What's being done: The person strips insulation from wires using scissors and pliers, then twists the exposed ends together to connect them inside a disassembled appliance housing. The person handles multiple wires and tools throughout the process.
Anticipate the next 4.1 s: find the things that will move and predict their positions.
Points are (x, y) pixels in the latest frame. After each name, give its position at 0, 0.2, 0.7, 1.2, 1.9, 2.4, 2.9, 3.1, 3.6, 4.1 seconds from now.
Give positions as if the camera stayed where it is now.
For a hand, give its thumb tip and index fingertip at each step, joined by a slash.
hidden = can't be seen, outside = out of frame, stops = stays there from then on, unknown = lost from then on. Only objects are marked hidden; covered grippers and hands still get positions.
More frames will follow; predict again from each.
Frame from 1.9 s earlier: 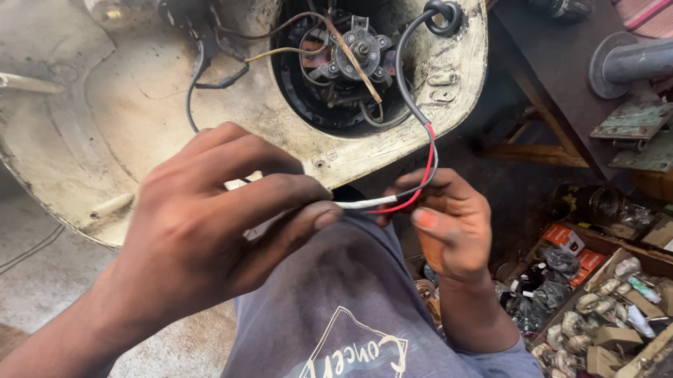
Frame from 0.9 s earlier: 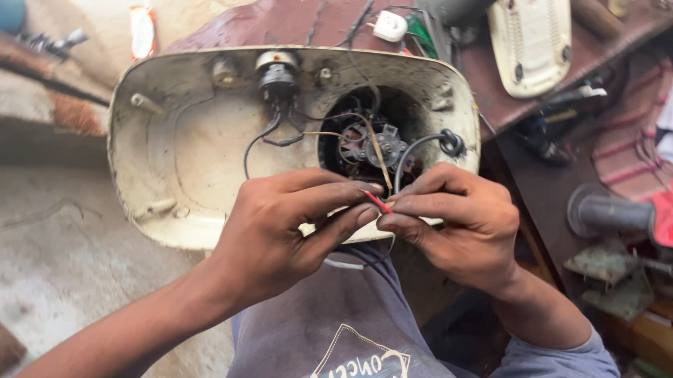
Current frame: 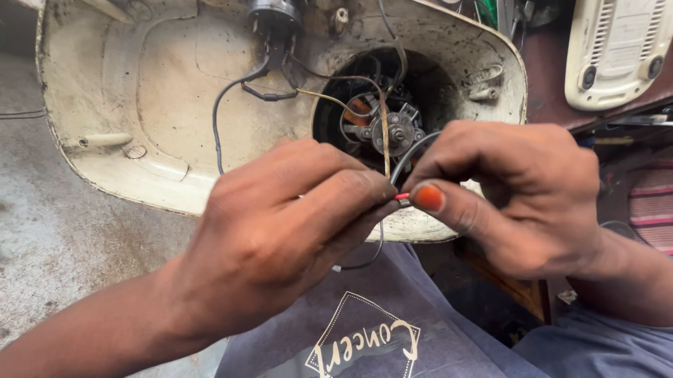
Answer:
red wire: (403, 196) (398, 189) (374, 192) (362, 199) (301, 215) (233, 219) (293, 201) (308, 198) (336, 226) (336, 226)
yellow-handled scissors: hidden hidden hidden hidden (541, 68) (536, 57) (538, 47) (529, 48) (528, 84) (528, 84)
left hand: (379, 228)/(376, 188) (382, 207)/(380, 168) (384, 161)/(375, 130) (380, 155)/(380, 127) (259, 183)/(269, 172) (167, 182)/(180, 154) (243, 162)/(243, 147) (276, 161)/(276, 135) (310, 192)/(298, 138) (313, 349)/(322, 337)
right hand: (425, 196)/(423, 181) (423, 186)/(416, 176) (428, 132)/(432, 107) (442, 146)/(401, 121) (648, 71)/(641, 69) (494, 116)/(514, 85) (490, 92)/(494, 90) (499, 86)/(496, 80) (640, 244)/(669, 226) (361, 377)/(370, 338)

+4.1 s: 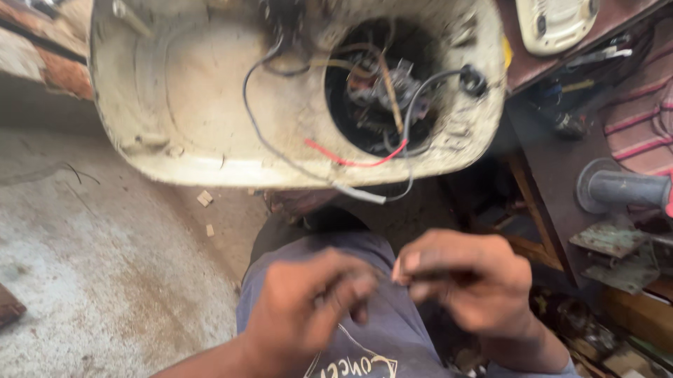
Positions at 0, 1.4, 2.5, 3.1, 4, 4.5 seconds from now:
white insulating sleeve: (470, 9) (470, 9) (470, 9) (574, 52) (424, 257) (355, 287)
short black wire with brass terminal: hidden (335, 245) hidden (470, 208) (373, 253) (314, 280)
left hand: (360, 283)/(366, 274) (314, 273)/(322, 259) (451, 222)/(444, 214) (481, 220)/(476, 208) (326, 351)/(322, 339) (297, 305)/(288, 291)
right hand: (413, 290)/(413, 251) (432, 253)/(455, 202) (479, 57)/(471, 50) (573, 32)/(594, 5) (415, 210)/(411, 212) (339, 275)/(341, 259)

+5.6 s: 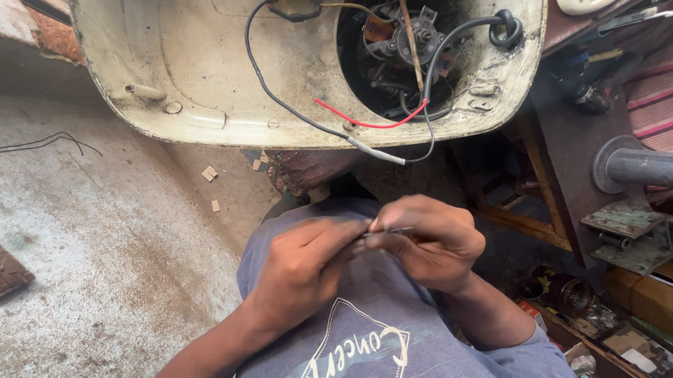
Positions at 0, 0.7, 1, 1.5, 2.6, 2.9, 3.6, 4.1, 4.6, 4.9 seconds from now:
white insulating sleeve: (393, 241) (406, 231) (400, 237) (390, 239) (365, 227) (349, 235) (342, 236) (338, 246) (343, 249) (344, 246)
short black wire with brass terminal: (368, 233) (358, 245) (362, 254) (360, 259) (339, 234) (338, 239) (335, 236) (334, 243) (334, 249) (331, 253)
left hand: (361, 249)/(361, 222) (343, 262)/(343, 235) (349, 271)/(349, 244) (346, 275)/(347, 250) (327, 245)/(322, 222) (337, 246)/(330, 233) (332, 246)/(326, 236) (331, 250)/(335, 247) (333, 260)/(329, 248) (330, 262)/(323, 253)
right hand: (373, 237)/(383, 220) (383, 237)/(395, 215) (379, 237)/(385, 216) (373, 242)/(374, 217) (365, 230)/(363, 214) (358, 236)/(351, 222) (356, 240)/(346, 223) (346, 246)/(340, 235) (353, 255)/(345, 243) (353, 253)/(346, 240)

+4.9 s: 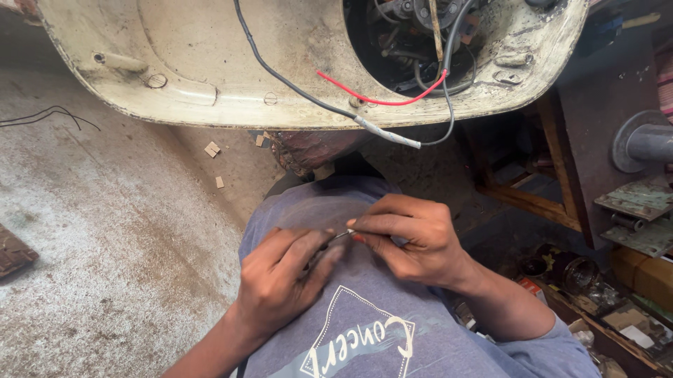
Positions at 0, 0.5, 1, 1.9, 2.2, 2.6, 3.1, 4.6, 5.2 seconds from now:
red wire: (384, 103) (384, 103) (384, 103) (384, 103) (384, 103) (384, 103) (337, 65) (515, 17) hidden
white insulating sleeve: (350, 231) (345, 238) (340, 245) (352, 233) (335, 226) hidden hidden hidden hidden
short black wire with brass terminal: (336, 237) (331, 246) (333, 245) (352, 233) (341, 226) (366, 253) (311, 202) outside hidden
left hand: (335, 247)/(329, 237) (333, 256)/(324, 241) (329, 248)/(327, 241) (304, 240)/(303, 241) (335, 239)/(315, 198) (350, 268)/(362, 247) (305, 205)/(302, 175) (494, 39)/outside (492, 81)/(549, 7)
right hand: (359, 239)/(352, 225) (356, 247)/(347, 233) (343, 252)/(342, 235) (406, 235)/(413, 211) (388, 224)/(396, 215) (381, 257)/(385, 247) (332, 89)/(338, 59) (509, 42)/outside (527, 67)/(551, 54)

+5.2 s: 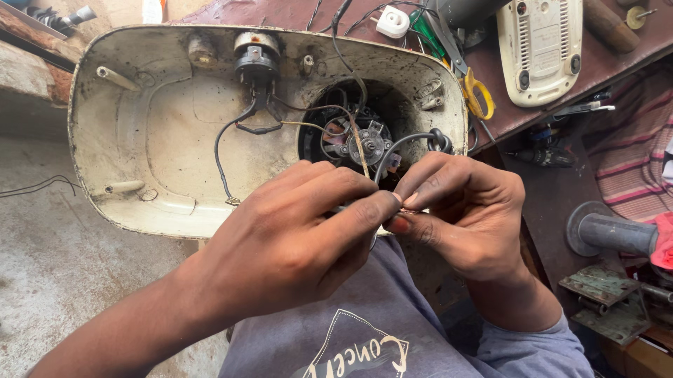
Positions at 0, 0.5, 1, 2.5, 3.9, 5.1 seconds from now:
short black wire with brass terminal: hidden hidden (385, 197) hidden (400, 198) (386, 203)
left hand: (370, 237)/(390, 203) (379, 231)/(393, 203) (374, 209)/(388, 183) (392, 208)/(392, 187) (381, 218)/(390, 191) (373, 220)/(372, 204)
right hand: (402, 218)/(416, 211) (414, 225)/(424, 218) (396, 199)/(420, 188) (417, 217)/(411, 203) (410, 193)/(422, 184) (400, 204)/(409, 186)

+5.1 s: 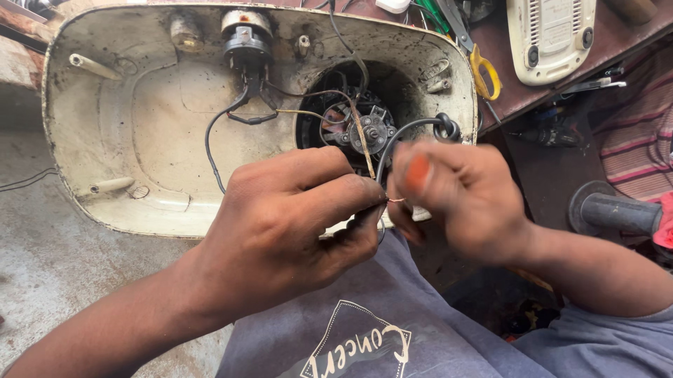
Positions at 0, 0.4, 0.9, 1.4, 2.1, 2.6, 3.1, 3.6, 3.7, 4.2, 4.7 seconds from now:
red wire: hidden hidden hidden (402, 217) hidden hidden (317, 234) (290, 244) (286, 249) hidden hidden
white insulating sleeve: hidden hidden (303, 215) (285, 226) (279, 207) (275, 194) (262, 224) (275, 239) (269, 248) (283, 245) (284, 228)
short black wire with brass terminal: (388, 200) (387, 205) (349, 198) (351, 195) (272, 174) (216, 159) (250, 220) (96, 141) (107, 141) (108, 137) hidden
left hand: (374, 218)/(373, 202) (374, 226)/(381, 202) (353, 217)/(346, 188) (248, 273)/(223, 239) (182, 263)/(192, 198) (204, 229)/(216, 157) (226, 242)/(235, 205) (230, 255)/(253, 218) (236, 260)/(257, 221) (240, 255)/(267, 222) (249, 249)/(255, 213)
right hand: (403, 201)/(413, 181) (390, 196)/(404, 181) (362, 202)/(382, 169) (385, 188)/(388, 172) (320, 232)/(294, 210) (311, 225)/(319, 208) (301, 248)/(308, 222) (296, 256)/(302, 228) (294, 261)/(300, 233) (305, 256)/(310, 232) (300, 230)/(306, 212)

